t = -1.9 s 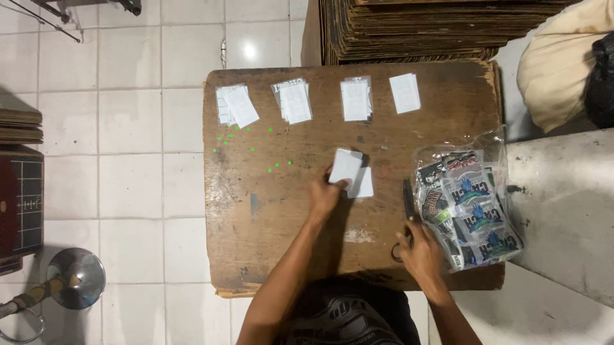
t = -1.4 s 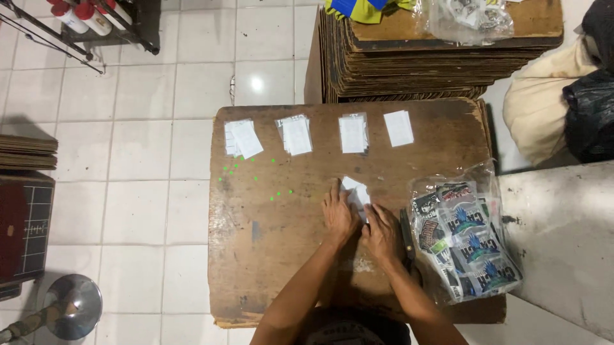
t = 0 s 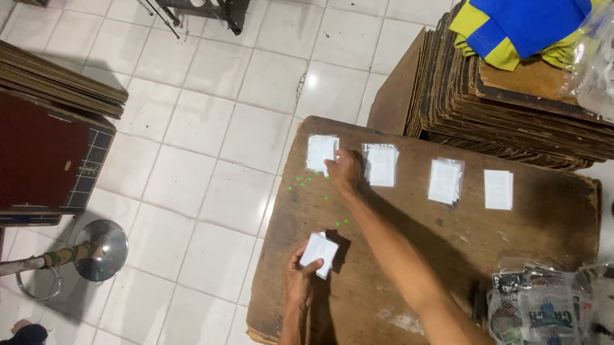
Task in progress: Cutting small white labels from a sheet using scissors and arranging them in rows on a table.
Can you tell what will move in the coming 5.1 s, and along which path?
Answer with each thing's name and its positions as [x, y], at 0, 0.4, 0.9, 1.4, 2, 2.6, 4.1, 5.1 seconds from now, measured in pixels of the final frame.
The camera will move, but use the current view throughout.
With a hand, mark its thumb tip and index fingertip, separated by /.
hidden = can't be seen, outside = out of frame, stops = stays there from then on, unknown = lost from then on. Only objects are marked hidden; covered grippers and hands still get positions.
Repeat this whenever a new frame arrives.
white label: [319, 254] [345, 225] [388, 166] stops
white label: [321, 264] [334, 210] [339, 213] [444, 180] stops
clear plastic bag of printed labels: [542, 307] [542, 307] [542, 307] [542, 307] [542, 307] [538, 325] stops
strip of white labels with red fronts: hidden hidden hidden hidden hidden hidden [524, 216] [395, 240]
clear strip of three blue-and-white logo labels: [549, 311] [549, 311] [549, 311] [549, 311] [549, 311] [548, 335] [548, 301] [548, 301]
left hand: [321, 262]/[308, 245] [352, 233]/[336, 216] [343, 226]/[330, 210] [345, 169]/[309, 148] [409, 207]/[425, 207] [512, 262]/[504, 256] [462, 194]/[473, 189] [316, 237]/[325, 229]
right hand: [327, 161]/[335, 154] [357, 218]/[356, 213] [390, 161]/[398, 150] [449, 183]/[465, 165] outside/[487, 338] outside [494, 264]/[504, 257] [445, 254]/[463, 219]

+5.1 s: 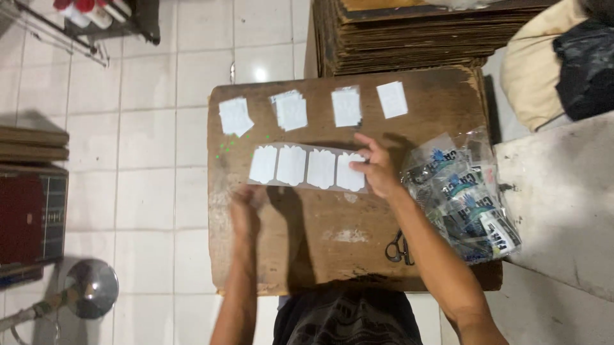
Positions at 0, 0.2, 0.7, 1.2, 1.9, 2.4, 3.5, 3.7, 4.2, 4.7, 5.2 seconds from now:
black scissors: [399, 243] [399, 243] [399, 243] [403, 231] [343, 235] [340, 227] [340, 214] [339, 207] [350, 186] [364, 208] [343, 229]
strip of white labels with red fronts: [307, 168] [306, 192] [306, 192] [309, 190] [308, 187] [308, 186] [310, 191] [309, 193] [311, 199] [321, 190] [321, 191]
left hand: [244, 189]/[253, 181] [320, 229]/[321, 214] [326, 201]/[315, 192] [327, 200]/[318, 190] [328, 193]/[319, 186] [330, 193]/[321, 186] [333, 200]/[320, 193] [333, 200]/[321, 193] [334, 203]/[330, 197] [333, 199]/[322, 191] [332, 199]/[323, 192]
right hand: [349, 164]/[357, 131] [340, 184]/[343, 158] [391, 235]/[397, 227] [392, 256]/[411, 230] [347, 249]/[343, 239] [341, 238]/[340, 231] [339, 226]/[345, 219] [338, 217]/[342, 210] [334, 204]/[354, 187] [362, 225]/[369, 213] [347, 243]/[348, 235]

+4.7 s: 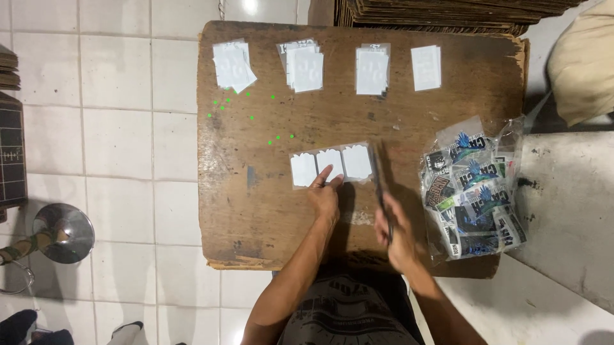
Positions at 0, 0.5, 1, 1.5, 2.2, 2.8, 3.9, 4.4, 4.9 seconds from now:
black scissors: [380, 195] [356, 214] [357, 213] [356, 196] [386, 150] [356, 220] [352, 201] [347, 191] [407, 209]
strip of white labels with red fronts: [330, 165] [331, 167] [333, 169] [324, 172] [344, 168] [338, 158] [339, 162] [328, 165] [344, 170]
left hand: [343, 177]/[330, 166] [343, 178]/[332, 167] [346, 180]/[335, 169] [348, 182]/[335, 170] [345, 179]/[337, 168] [337, 171]/[328, 160] [343, 177]/[332, 165] [342, 179]/[332, 167] [354, 183]/[329, 161]
right hand: [376, 212]/[382, 197] [359, 231]/[356, 218] [354, 230]/[358, 215] [354, 211]/[359, 200] [362, 177]/[389, 152] [358, 237]/[355, 222] [350, 218]/[355, 205] [348, 205]/[353, 192] [389, 227]/[411, 210]

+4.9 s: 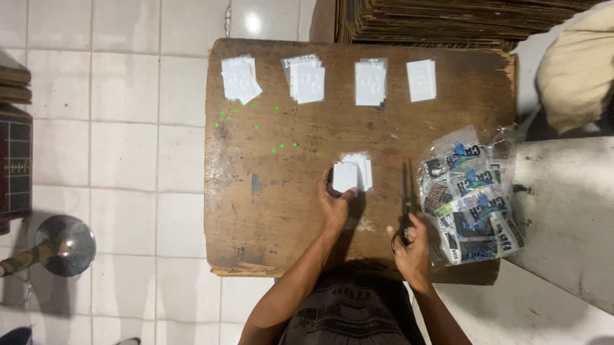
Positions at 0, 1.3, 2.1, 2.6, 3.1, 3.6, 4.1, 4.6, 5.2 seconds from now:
black scissors: [405, 209] [413, 218] stops
strip of white labels with red fronts: [344, 176] [316, 164] [243, 84] stops
white label with notched edges: [366, 173] [300, 153] [223, 143] [238, 117] [252, 123] [283, 120] [374, 95] [421, 82] [421, 82]
white label with notched edges: [361, 171] [305, 156] [236, 147] [251, 121] [267, 124] [371, 85] stops
white label with notched edges: [356, 169] [309, 158] [245, 149] [268, 122] [308, 81] stops
left hand: [354, 189]/[330, 169] [320, 154]/[318, 154] [238, 150]/[240, 150] [256, 120]/[255, 118] [267, 126]/[265, 129] [288, 122]/[290, 122] [345, 129]/[336, 117] [358, 141]/[354, 133] [436, 146]/[437, 129]
right hand: [389, 232]/[410, 215] [323, 172]/[335, 145] [258, 91]/[264, 81] [281, 118]/[281, 111] [303, 104]/[312, 96] [380, 96]/[383, 89] [389, 105]/[390, 99] [399, 160]/[401, 157] [409, 249]/[414, 241]

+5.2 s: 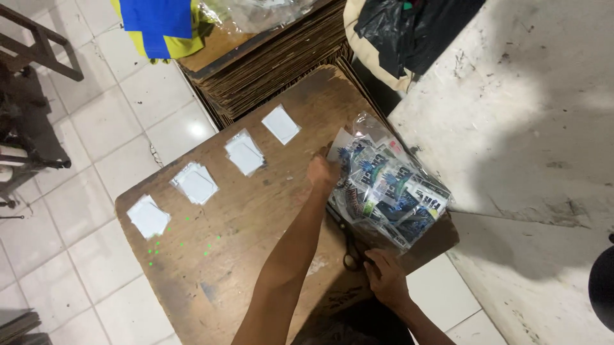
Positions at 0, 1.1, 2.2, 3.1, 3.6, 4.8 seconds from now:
black scissors: [348, 238] [348, 238] [348, 238] [345, 246] [293, 263] [273, 262]
clear strip of three blue-and-white logo labels: [374, 172] [272, 275] [256, 246] [245, 249] [250, 252] [219, 264]
left hand: [334, 162]/[329, 148] [265, 286]/[251, 265] [270, 256]/[248, 252] [270, 252]/[256, 248] [262, 263]/[258, 254] [234, 273]/[219, 269]
right hand: [367, 263]/[366, 253] [283, 278]/[262, 256] [319, 243]/[320, 228] [358, 270]/[364, 240] [310, 271]/[316, 247] [295, 261]/[296, 243]

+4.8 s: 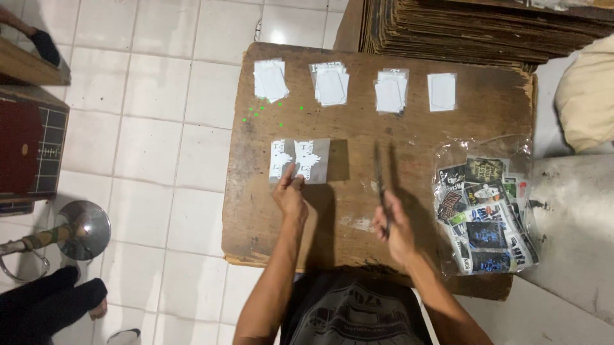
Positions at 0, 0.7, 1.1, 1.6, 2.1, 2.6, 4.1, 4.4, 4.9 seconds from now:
black scissors: [382, 194] [292, 228] [267, 216] [263, 211] [248, 192] [298, 168] [363, 211] [360, 209] [358, 197]
clear strip of three blue-and-white logo labels: [299, 160] [259, 171] [253, 176] [255, 180] [250, 186] [278, 190] [341, 172] stops
left hand: [302, 177]/[292, 164] [272, 180]/[253, 178] [266, 182]/[248, 180] [273, 183]/[251, 184] [270, 193]/[248, 193] [314, 202]/[297, 190] [353, 189]/[340, 178] stops
right hand: [376, 207]/[381, 194] [313, 240]/[314, 223] [294, 228]/[294, 216] [291, 227]/[294, 218] [279, 203]/[282, 196] [316, 193]/[331, 171] [361, 230]/[363, 222] [357, 231]/[361, 223] [357, 221]/[360, 214]

